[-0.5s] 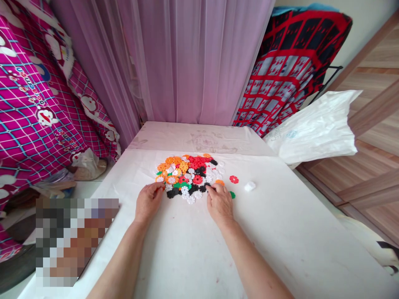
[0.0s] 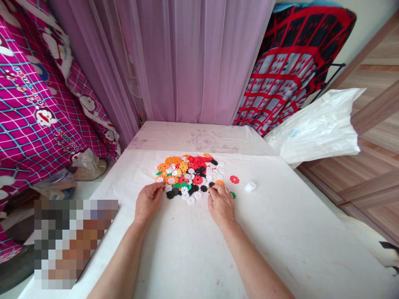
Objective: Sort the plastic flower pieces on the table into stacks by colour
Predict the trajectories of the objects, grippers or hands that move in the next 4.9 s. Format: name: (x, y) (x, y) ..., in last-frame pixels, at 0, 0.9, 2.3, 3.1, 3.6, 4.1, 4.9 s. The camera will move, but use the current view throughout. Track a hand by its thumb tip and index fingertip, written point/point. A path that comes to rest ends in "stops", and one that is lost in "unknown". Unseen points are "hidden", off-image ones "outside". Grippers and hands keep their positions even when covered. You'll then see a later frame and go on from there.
white flower piece: (191, 200) (191, 201) (200, 201) hidden hidden (199, 202) (199, 202)
white flower piece: hidden (184, 191) (184, 191) (187, 190) (189, 191) (200, 189) (200, 200)
right hand: (210, 195)/(205, 189) (191, 205)/(192, 199) (201, 204)/(203, 200) (185, 193)/(187, 189) (188, 194)/(190, 191) (198, 191)/(199, 188) (201, 204)/(200, 200)

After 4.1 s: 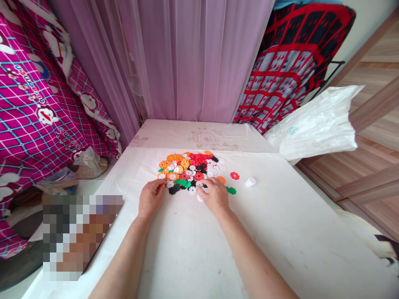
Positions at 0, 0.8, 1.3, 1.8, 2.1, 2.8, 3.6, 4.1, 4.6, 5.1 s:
white flower piece: (201, 185) (201, 196) hidden hidden hidden hidden hidden hidden hidden hidden
white flower piece: (193, 190) (193, 190) (193, 190) (195, 190) (198, 190) (201, 196) (201, 196) (201, 196) hidden hidden
white flower piece: hidden hidden hidden hidden hidden hidden hidden (206, 176) (206, 193) (201, 196)
right hand: (199, 187)/(200, 184) (202, 199)/(202, 196) (190, 194)/(195, 191) (194, 195)/(197, 192) (197, 191)/(197, 188) (201, 198)/(201, 194) (204, 200)/(207, 200) (204, 179)/(204, 175) (208, 195)/(206, 191) (202, 199)/(201, 195)

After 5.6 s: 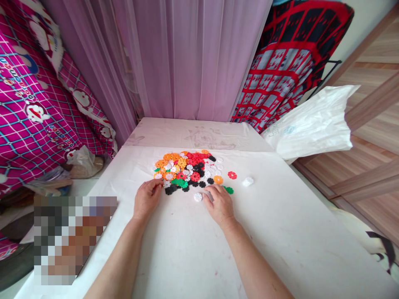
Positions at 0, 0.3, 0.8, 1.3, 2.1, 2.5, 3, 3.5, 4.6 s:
white flower piece: hidden hidden (210, 181) (209, 180) (197, 196) (198, 196) (198, 196) (198, 197) hidden
white flower piece: hidden hidden hidden hidden hidden hidden (207, 174) (207, 174) (199, 195)
right hand: (205, 194)/(204, 191) (210, 186)/(208, 179) (211, 187)/(212, 183) (208, 183)/(210, 182) (197, 200)/(198, 194) (197, 199)/(199, 195) (197, 198)/(199, 194) (208, 178)/(205, 173) (200, 198)/(199, 194)

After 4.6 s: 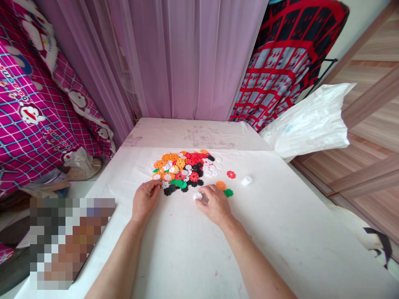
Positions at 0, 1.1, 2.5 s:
right hand: (199, 198)/(199, 193) (212, 180)/(212, 177) (214, 185)/(212, 184)

